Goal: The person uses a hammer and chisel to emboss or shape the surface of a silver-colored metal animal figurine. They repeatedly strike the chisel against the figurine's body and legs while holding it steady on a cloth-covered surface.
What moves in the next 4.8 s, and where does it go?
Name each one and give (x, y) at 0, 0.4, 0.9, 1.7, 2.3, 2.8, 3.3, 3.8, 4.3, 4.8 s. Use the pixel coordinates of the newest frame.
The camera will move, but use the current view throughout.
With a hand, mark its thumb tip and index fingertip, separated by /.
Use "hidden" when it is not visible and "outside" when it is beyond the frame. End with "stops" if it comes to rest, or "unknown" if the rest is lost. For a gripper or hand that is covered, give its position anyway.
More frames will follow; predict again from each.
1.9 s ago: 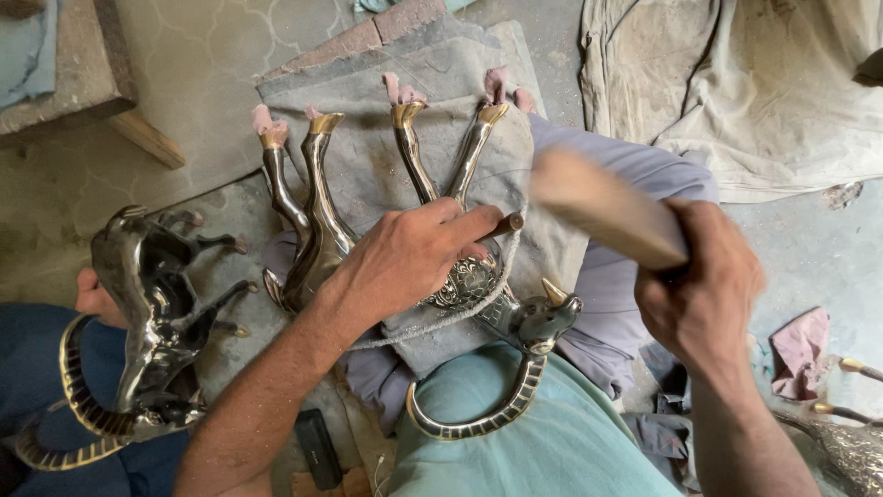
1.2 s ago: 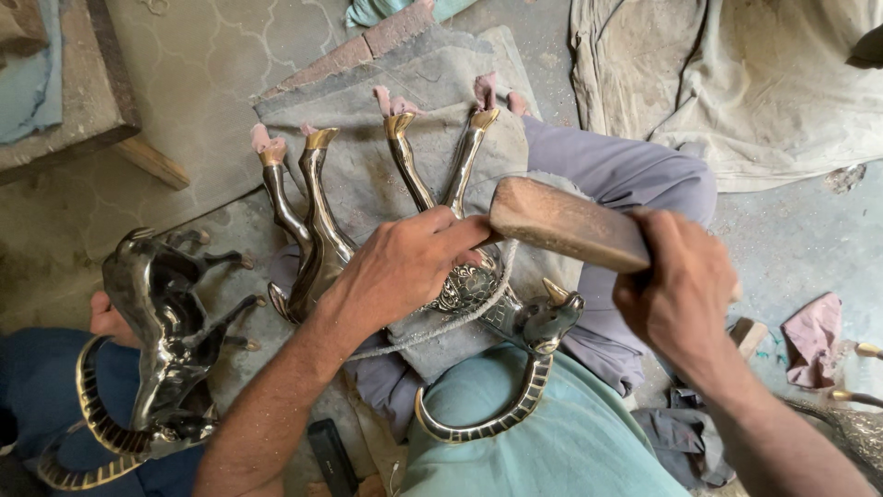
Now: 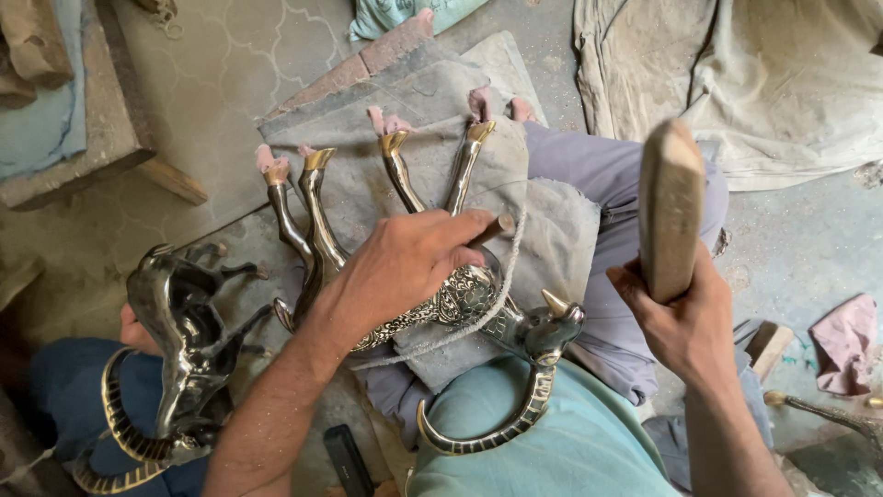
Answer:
wooden mallet stick: (668, 221) (642, 228) (594, 241) (697, 188) (612, 234) (616, 228) (607, 230) (568, 130) (564, 175) (553, 138)
metal chisel: (493, 231) (500, 227) (494, 232) (507, 227) (503, 230) (501, 232) (438, 221) (426, 215) (421, 228) (425, 238)
left hand: (483, 259)/(487, 217) (476, 251)/(491, 220) (477, 252)/(494, 219) (482, 253)/(495, 220) (480, 251)/(500, 215) (466, 251)/(495, 223) (457, 233)/(445, 206) (456, 228)/(430, 226) (446, 229)/(426, 214) (461, 243)/(434, 232)
right hand: (614, 273)/(644, 253) (610, 268)/(638, 251) (619, 270)/(638, 246) (594, 250)/(613, 247) (612, 263)/(636, 232) (620, 258)/(645, 230) (618, 266)/(650, 228) (586, 220)/(634, 121) (631, 185)/(602, 127) (646, 162)/(619, 96)

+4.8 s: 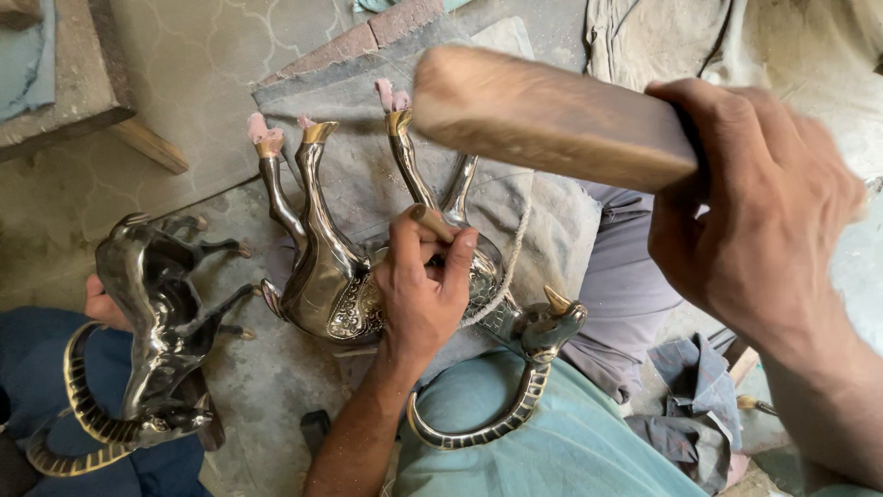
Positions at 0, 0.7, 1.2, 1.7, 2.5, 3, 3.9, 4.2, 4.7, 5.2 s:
wooden mallet stick: (593, 131) (494, 134) (471, 104) (470, 98) (533, 101) (523, 140) (597, 202) (589, 199) (624, 240) (693, 253)
metal chisel: (433, 225) (426, 219) (430, 217) (437, 219) (443, 230) (444, 230) hidden hidden (432, 250) (325, 331)
left hand: (471, 234)/(442, 219) (457, 227)/(435, 216) (459, 226)/(441, 215) (469, 228)/(447, 227) (471, 239)/(449, 224) (473, 239)/(452, 228) (476, 250)/(463, 221) (476, 255)/(464, 233) (457, 252)/(444, 237) (362, 327)/(339, 312)
right hand: (689, 166)/(678, 92) (592, 128)/(577, 96) (580, 148)/(561, 83) (620, 119)/(594, 92) (638, 136)/(626, 85) (615, 161)/(606, 81) (672, 214)/(661, 150) (680, 214)/(667, 158) (702, 236)/(682, 200) (646, 272)/(668, 266)

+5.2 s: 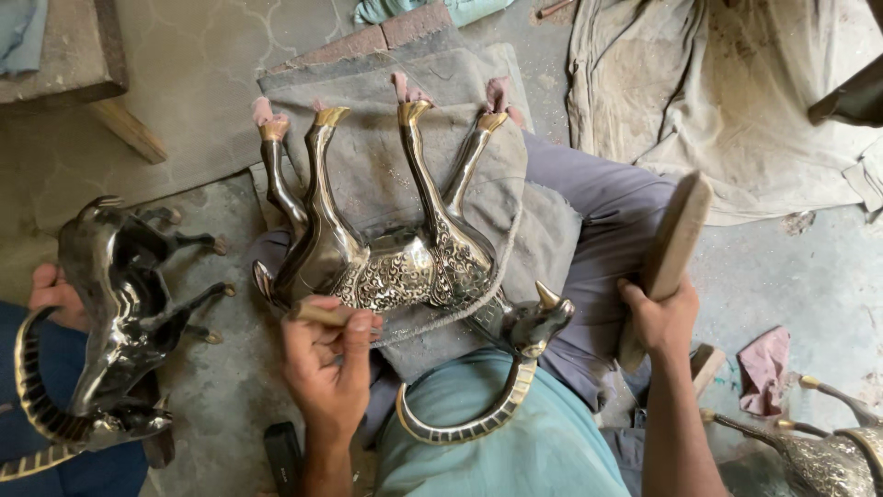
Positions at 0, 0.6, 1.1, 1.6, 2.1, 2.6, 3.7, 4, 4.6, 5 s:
wooden mallet stick: (666, 262) (649, 270) (641, 264) (715, 217) (665, 251) (676, 235) (714, 171) (668, 233) (667, 231) (656, 228)
metal chisel: (324, 316) (366, 308) (486, 244) (515, 251) (477, 248) (536, 239) (502, 236) (506, 245) stops
left hand: (362, 314)/(338, 299) (406, 321)/(375, 289) (502, 264)/(493, 221) (513, 272)/(517, 233) (501, 261)/(480, 246) (528, 267)/(536, 225) (517, 255)/(501, 221) (521, 254)/(505, 229) (521, 260)/(504, 235) (519, 263)/(506, 239)
right hand: (625, 281)/(645, 276) (613, 289)/(638, 276) (610, 295)/(636, 274) (651, 275)/(679, 236) (682, 262)/(685, 224) (666, 280)/(685, 242) (680, 241)/(705, 202) (680, 245)/(684, 199) (690, 251)/(703, 213) (687, 263)/(701, 221)

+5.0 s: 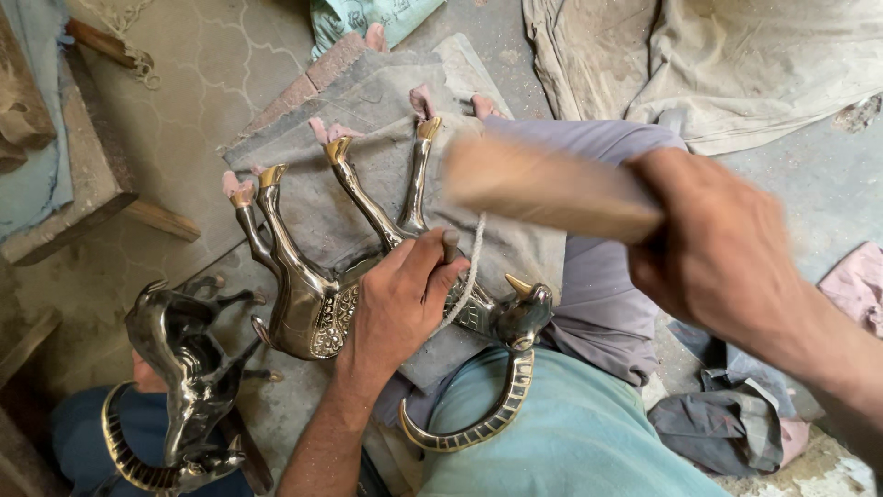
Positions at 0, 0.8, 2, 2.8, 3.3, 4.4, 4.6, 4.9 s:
wooden mallet stick: (586, 196) (610, 212) (594, 217) (604, 215) (607, 235) (601, 231) (616, 211) (624, 197)
metal chisel: (450, 248) (450, 252) (450, 257) (473, 243) (471, 246) (478, 247) (476, 248) (457, 247)
left hand: (464, 264)/(446, 243) (467, 264)/(454, 229) (464, 271)/(453, 238) (467, 270)/(468, 229) (469, 271)/(470, 231) (467, 273)/(474, 236) (465, 275)/(471, 238) (465, 274)/(456, 233)
right hand: (632, 225)/(630, 176) (655, 221)/(639, 178) (622, 242)/(625, 184) (630, 272)/(621, 192) (644, 253)/(633, 185) (637, 269)/(616, 208) (632, 264)/(621, 197) (656, 240)/(648, 177)

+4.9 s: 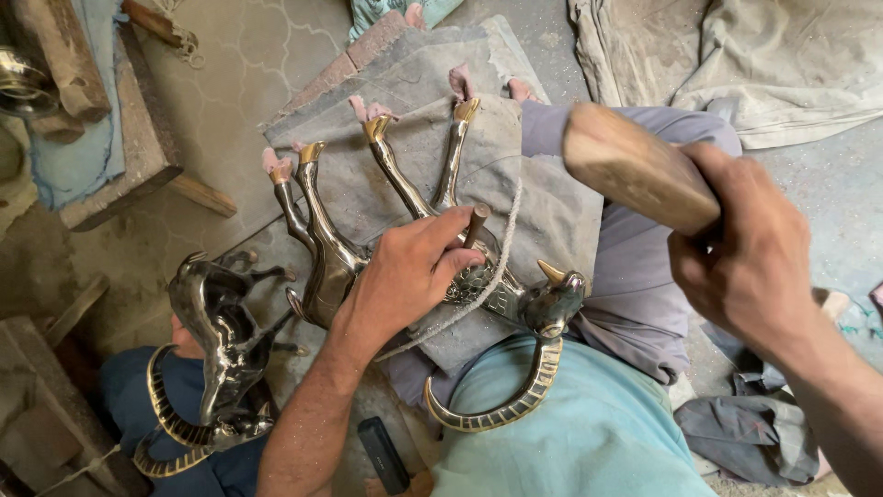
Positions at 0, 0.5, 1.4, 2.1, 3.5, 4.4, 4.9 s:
wooden mallet stick: (651, 177) (623, 178) (667, 200) (745, 190) (535, 164) (572, 161) (561, 127)
metal chisel: (475, 226) (480, 227) (490, 233) (496, 234) (410, 250) (427, 244) (448, 234)
left hand: (481, 255)/(474, 213) (480, 254)/(474, 216) (482, 257)/(485, 219) (473, 257)/(490, 223) (439, 257)/(415, 227) (445, 259)/(427, 240) (452, 259)/(439, 230)
right hand: (685, 223)/(679, 155) (659, 226)/(640, 159) (659, 261)/(659, 200) (649, 270)/(677, 216) (576, 146)/(534, 113) (592, 164)/(566, 135) (562, 202)/(549, 146)

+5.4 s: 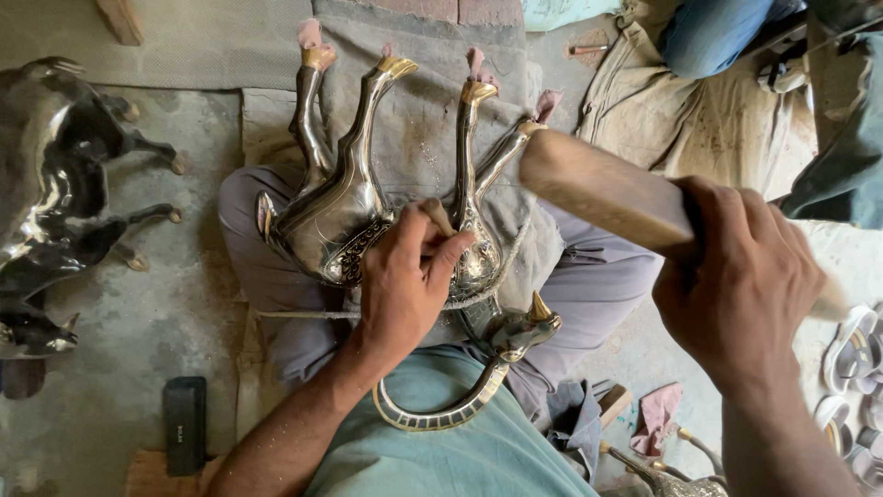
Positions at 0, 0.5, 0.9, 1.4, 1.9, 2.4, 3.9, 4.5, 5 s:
wooden mallet stick: (648, 214) (579, 160) (543, 161) (612, 192) (631, 252) (641, 247) (619, 274) (621, 284) (609, 275)
metal chisel: (440, 220) (439, 219) (441, 218) (450, 234) (496, 237) (543, 241) (545, 242) (540, 241) (511, 213)
left hand: (466, 235)/(443, 232) (465, 236)/(444, 236) (465, 236)/(446, 226) (470, 238)/(451, 225) (463, 239)/(438, 198) (523, 263)/(544, 223) (527, 265)/(545, 231) (527, 266)/(546, 234) (520, 244)/(520, 204)
right hand: (691, 234)/(692, 190) (642, 168)/(622, 148) (639, 174)/(618, 147) (633, 192)/(618, 158) (686, 244)/(670, 206) (634, 291)/(660, 255) (630, 304)/(643, 265) (612, 322)/(633, 289) (614, 322)/(630, 284)

